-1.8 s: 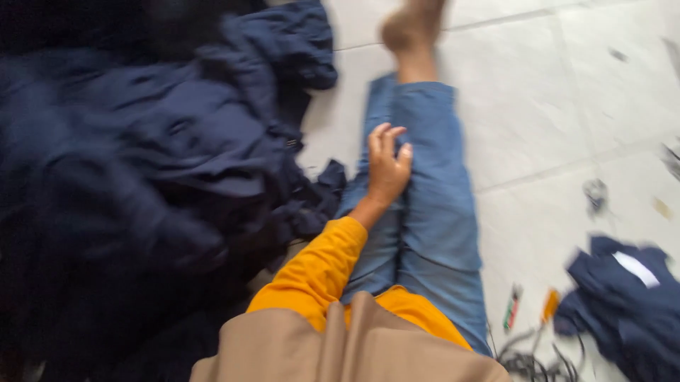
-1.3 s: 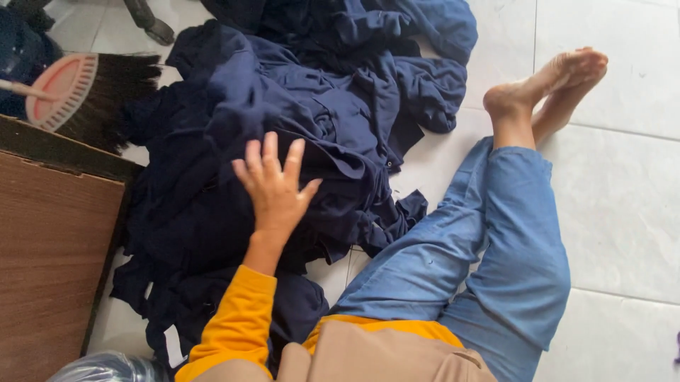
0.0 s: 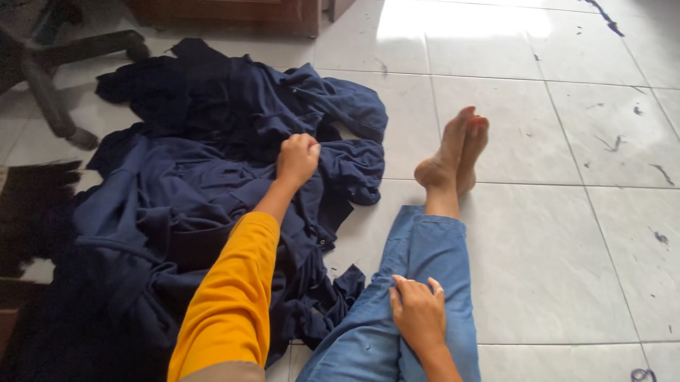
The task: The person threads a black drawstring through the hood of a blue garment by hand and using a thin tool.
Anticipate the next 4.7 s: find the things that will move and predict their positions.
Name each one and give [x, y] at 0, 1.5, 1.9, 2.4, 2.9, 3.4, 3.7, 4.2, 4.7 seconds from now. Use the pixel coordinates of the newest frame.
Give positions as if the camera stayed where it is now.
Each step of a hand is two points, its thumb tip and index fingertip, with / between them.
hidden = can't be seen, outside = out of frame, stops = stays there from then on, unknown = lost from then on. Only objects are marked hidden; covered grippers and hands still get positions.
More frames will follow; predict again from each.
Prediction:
navy hoodie with metal eyelets: [282, 149] [281, 201] [283, 247] [291, 244] [287, 221] [311, 216] [326, 246] [402, 312] [512, 267]
left hand: [317, 146]/[314, 148] [307, 271]/[303, 292] [318, 372]/outside [321, 375]/outside [320, 259]/[332, 251] [365, 261]/[352, 261] [401, 351]/[390, 347] [423, 259]/[396, 241] [386, 235]/[389, 235]
right hand: [393, 290]/[395, 277] [364, 270]/[361, 258] [355, 298]/[328, 269] [350, 275]/[350, 266] [397, 301]/[391, 297] [397, 291]/[360, 302] [410, 265]/[392, 262] outside outside

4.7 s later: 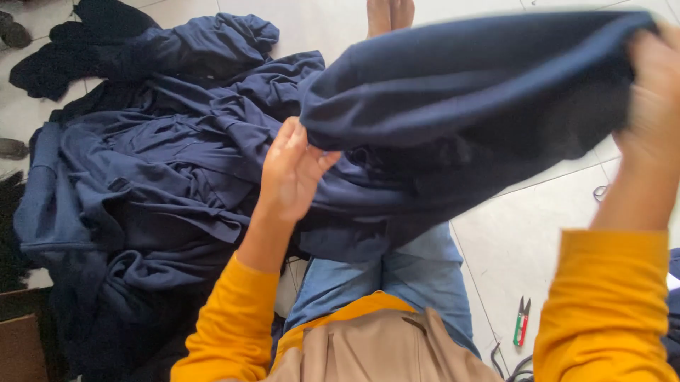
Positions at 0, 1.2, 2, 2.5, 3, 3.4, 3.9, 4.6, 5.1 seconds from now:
navy hoodie with metal eyelets: [436, 122] [323, 163] [348, 160] [367, 159] [337, 178] [341, 178] [334, 182] [341, 183] [341, 183]
black drawstring: hidden hidden hidden hidden hidden outside outside [483, 322] [412, 307]
left hand: [309, 131]/[314, 131] [193, 178]/[188, 163] [317, 193]/[323, 186] [343, 131]/[351, 134] [328, 194]/[343, 190] [388, 249]/[392, 246] [394, 247]/[400, 252] [402, 296]/[402, 314] [347, 275]/[353, 289]
right hand: [634, 61]/[636, 45] [450, 146]/[443, 142] [360, 194]/[356, 190] [454, 169]/[443, 165] [487, 246]/[480, 238] outside outside [582, 357]/[561, 334] [638, 331]/[622, 319]

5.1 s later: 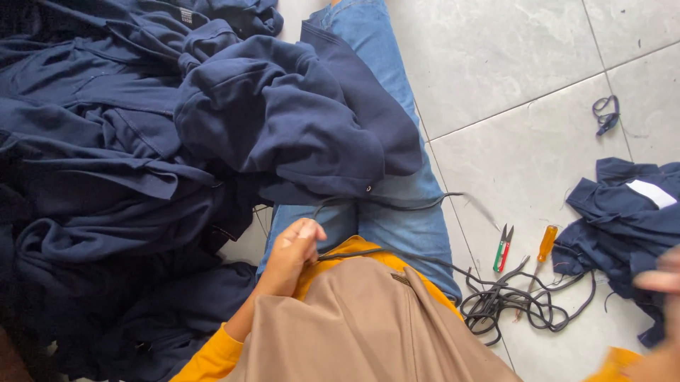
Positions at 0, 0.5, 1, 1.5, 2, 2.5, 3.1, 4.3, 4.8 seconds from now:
navy hoodie with metal eyelets: [292, 117] [292, 117] [292, 117] [292, 117] [292, 120] [283, 119] [428, 58] [368, 93] [366, 100]
black drawstring: [388, 253] [387, 268] [451, 250] [465, 228] [477, 234] [472, 233] hidden [515, 197] [513, 191]
left hand: [313, 225]/[322, 239] [279, 229]/[302, 228] [346, 222]/[363, 233] [394, 255]/[396, 245] [346, 188]/[345, 174] [316, 178]/[332, 184] [365, 47]/[368, 90] [418, 156]/[415, 174] [401, 200]/[376, 227]
right hand: [633, 261]/[616, 248] [519, 336]/[514, 296] [639, 271]/[617, 253] [394, 226]/[380, 229] [387, 170]/[378, 172] [388, 158]/[363, 184] unknown

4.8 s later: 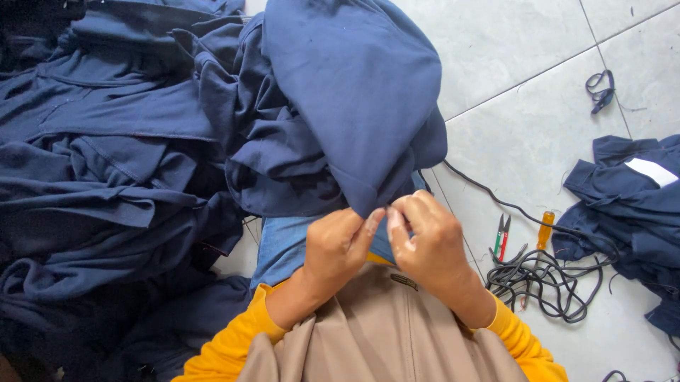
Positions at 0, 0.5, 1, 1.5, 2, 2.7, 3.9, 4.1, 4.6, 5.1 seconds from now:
navy hoodie with metal eyelets: [335, 111] [325, 116] [331, 112] [334, 113] [331, 114] [328, 117] [336, 107] [339, 105] [336, 93] [329, 77]
black drawstring: [494, 197] [489, 202] [491, 200] [496, 200] [486, 192] [487, 192] [498, 189] [499, 189] [489, 186] [477, 191]
tangled bunch of black drawstrings: [537, 282] [537, 282] [537, 282] [537, 282] [537, 282] [537, 282] [537, 282] [537, 282] [537, 282] [553, 282]
left hand: [379, 213]/[356, 243] [371, 220]/[374, 210] [375, 226]/[376, 216] [371, 232]/[375, 229] [344, 233]/[343, 233] [354, 238]/[354, 255] [371, 217]/[373, 212] [374, 208]/[376, 201] [259, 179]/[251, 167] [280, 159]/[275, 150]
right hand: [397, 205]/[393, 215] [394, 218]/[390, 228] [397, 222]/[394, 221] [390, 224]/[390, 234] [369, 236]/[361, 228] [390, 227]/[380, 251] [396, 227]/[380, 243] [409, 220]/[392, 235] [469, 213]/[453, 215] [553, 254]/[549, 247]

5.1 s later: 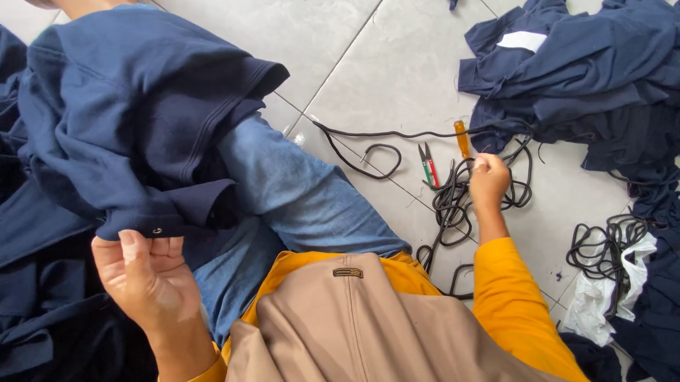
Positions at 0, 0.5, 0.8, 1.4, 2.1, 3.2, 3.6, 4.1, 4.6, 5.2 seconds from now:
navy hoodie with metal eyelets: [138, 122] [122, 143] [107, 153] [106, 153] [108, 145] [116, 153] [111, 153] [121, 149] stops
orange-handled screwdriver: [464, 151] [464, 151] [463, 157] [506, 202] [431, 225] [214, 267] [230, 252] [249, 246] [255, 243] [243, 257]
tangled bunch of black drawstrings: [473, 196] [435, 246] [374, 312] stops
left hand: [130, 234]/[124, 226] [150, 234]/[146, 261] [147, 235]/[157, 231] [155, 235]/[155, 261] [173, 236]/[178, 249] [188, 234]/[202, 227] [186, 239]/[201, 247] [197, 236]/[209, 245] [193, 232]/[199, 254] [194, 230]/[204, 238]
right hand: [478, 161]/[473, 156] [489, 206]/[491, 210] [474, 165]/[480, 161] [497, 198]/[498, 194] [463, 227]/[452, 209] [311, 258]/[261, 241] [310, 250]/[270, 230] [327, 250]/[277, 225] [299, 252]/[275, 227] [268, 253]/[250, 257]

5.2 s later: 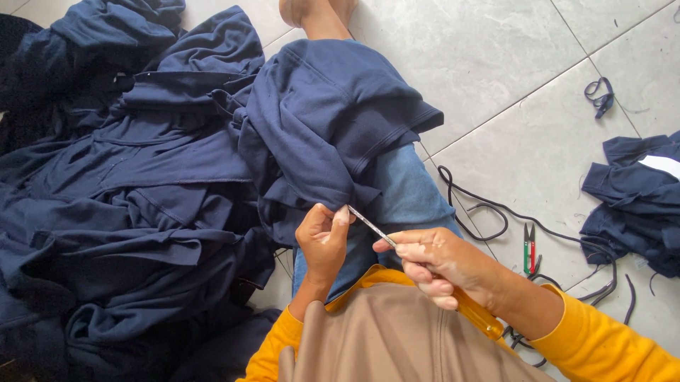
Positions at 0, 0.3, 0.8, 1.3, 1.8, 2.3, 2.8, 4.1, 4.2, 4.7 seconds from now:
navy hoodie with metal eyelets: [329, 127] [328, 127] [322, 128] [333, 120] [339, 124] [322, 128] [302, 140] [303, 141] [306, 143] [310, 137]
black drawstring: [499, 207] [499, 207] [499, 207] [499, 207] [485, 199] [466, 203] [480, 221] [499, 234] [497, 235] [288, 266]
orange-handled screwdriver: [391, 242] [392, 240] [507, 173] [512, 159] [521, 176] stops
left hand: [344, 208]/[347, 218] [341, 206]/[349, 210] [329, 212]/[343, 223] [324, 214]/[330, 214] [329, 214]/[332, 211] [332, 211]/[337, 206] [327, 215]/[339, 216] [334, 214]/[339, 205] [332, 214]/[338, 205] [341, 212]/[348, 208]
right hand: [399, 249]/[375, 248] [402, 248]/[377, 246] [513, 184]/[508, 172] [510, 178]/[511, 165] [484, 213]/[481, 207] [474, 216]/[474, 214] [484, 226]/[486, 213] [477, 185]/[483, 182] [477, 184]/[483, 182] [388, 216]/[386, 211]

